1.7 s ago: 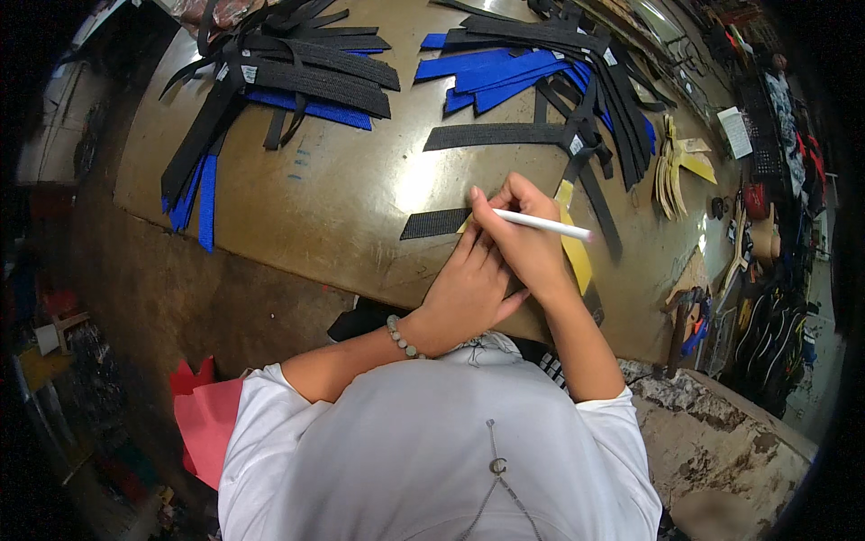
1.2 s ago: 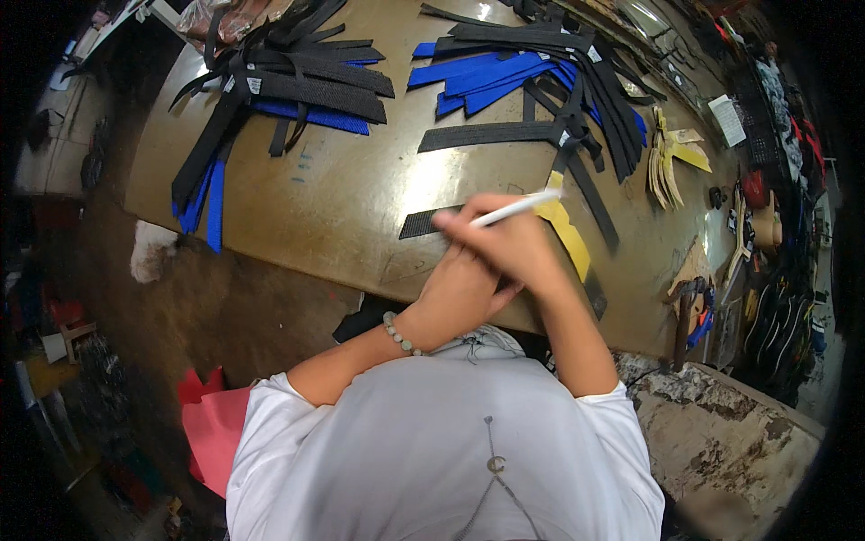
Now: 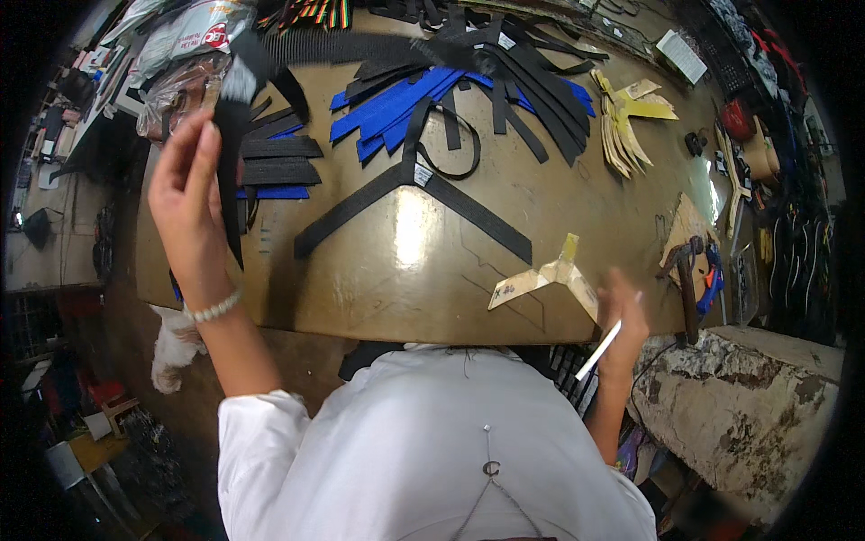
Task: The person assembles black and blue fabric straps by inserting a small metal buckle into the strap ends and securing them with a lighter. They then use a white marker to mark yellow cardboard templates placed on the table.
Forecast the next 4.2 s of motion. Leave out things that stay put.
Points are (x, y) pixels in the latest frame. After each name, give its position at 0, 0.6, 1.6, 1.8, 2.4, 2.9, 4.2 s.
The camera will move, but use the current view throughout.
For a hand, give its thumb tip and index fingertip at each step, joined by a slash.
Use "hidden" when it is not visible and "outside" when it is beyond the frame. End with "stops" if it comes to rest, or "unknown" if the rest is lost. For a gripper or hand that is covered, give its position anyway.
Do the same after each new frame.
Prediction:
white marker pen: (599, 349) (574, 334) (511, 268) (514, 278) (528, 284) (620, 315) (557, 165)
tan Y-shaped cardboard template: (560, 272) (532, 280) (478, 208) (487, 218) (494, 213) stops
black Y-shaped strap: (243, 74) (343, 103) stops
black Y-shaped strap: (412, 172) (428, 175) (501, 206) (501, 207) (508, 201) (505, 208) (501, 205)
left hand: (204, 131)/(209, 112) (410, 201)/(408, 185) (446, 245)/(448, 212) (450, 249)/(460, 224) (463, 240)/(475, 220) (522, 240)/(504, 194) (547, 270)/(506, 202)
right hand: (610, 290)/(614, 272) (565, 307)/(573, 293) (518, 247)/(513, 238) (522, 256)/(521, 248) (529, 255)/(529, 240) (619, 262)/(607, 239) (504, 160)/(530, 168)

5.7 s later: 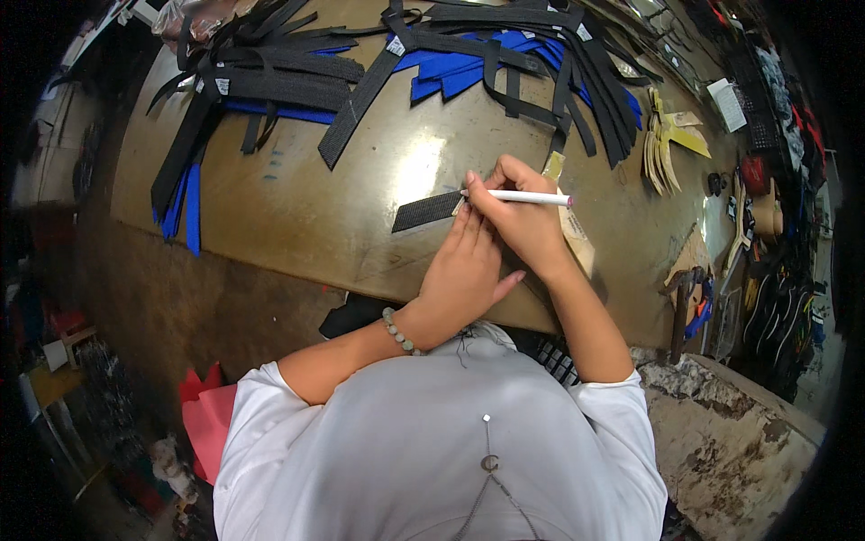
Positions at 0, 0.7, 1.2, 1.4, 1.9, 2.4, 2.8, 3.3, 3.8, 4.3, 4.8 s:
white marker pen: (520, 196) (583, 244) (628, 251) (626, 251) (629, 250) (630, 249) (613, 251) (717, 209) (649, 151) (657, 164) (692, 171)
tan Y-shaped cardboard template: (557, 196) (546, 191) (635, 189) (631, 187) (630, 190) (622, 189) (621, 193) (739, 156) (708, 176) stops
black Y-shaped strap: (400, 38) (400, 38) (400, 38) (400, 38) (330, 81) (87, 86) hidden hidden hidden hidden hidden
black Y-shaped strap: (541, 196) (549, 187) outside outside (422, 4) (89, 79) (149, 124) stops
bundle of black and blue straps: (243, 88) (243, 88) (243, 88) (243, 88) (243, 88) (243, 88) (243, 90) (258, 92) (278, 19) (549, 128) (547, 64)
stack of yellow cardboard templates: (664, 137) (664, 137) (664, 137) (664, 137) (664, 137) (664, 137) (664, 137) (664, 137) (668, 133) (670, 132) (715, 126)
left hand: (514, 277)/(493, 216) (516, 218)/(509, 172) outside outside (401, 37)/(376, 26) (108, 99)/(102, 100) (207, 131)/(175, 111) (214, 140)/(198, 124) (183, 91)/(171, 33) (480, 120)/(487, 87) (486, 70)/(493, 34)
right hand: (468, 180)/(491, 196) (569, 215)/(580, 206) (629, 219)/(635, 221) (628, 219)/(632, 221) (629, 221)/(632, 221) (628, 219)/(634, 220) (616, 224)/(627, 218) (723, 185)/(727, 186) (633, 139)/(659, 146) (644, 152)/(667, 153) (688, 140)/(702, 151)

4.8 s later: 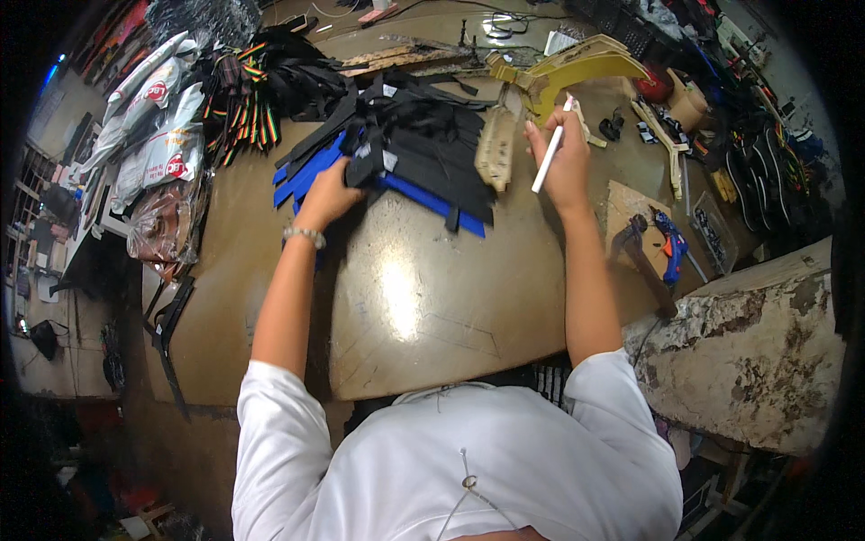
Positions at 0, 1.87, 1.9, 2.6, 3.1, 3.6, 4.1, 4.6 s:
white marker pen: (550, 149) (481, 203) (484, 203) (560, 308) (478, 308) (460, 346) (441, 299) (434, 299)
bundle of black and blue straps: (399, 156) (384, 180) stops
stack of yellow cardboard templates: (534, 95) (420, 187) (420, 184) (511, 146) stops
yellow and tan Y-shaped template: hidden hidden hidden (564, 273) (453, 287) (413, 325) (408, 262) (408, 259)
black Y-shaped strap: hidden hidden hidden (385, 173) (385, 164) (401, 259) stops
left hand: (360, 193)/(351, 160) (407, 202)/(411, 196) (404, 198)/(411, 193) (486, 148)/(481, 135) (364, 180)/(366, 158) (368, 284)/(370, 266) (386, 293)/(383, 275) (410, 283)/(401, 277)
right hand: (527, 127)/(546, 124) (430, 194)/(457, 186) (432, 192)/(461, 185) (555, 285)/(552, 269) (454, 295)/(480, 287) (454, 341)/(451, 334) (443, 289)/(433, 273) (435, 290)/(431, 274)

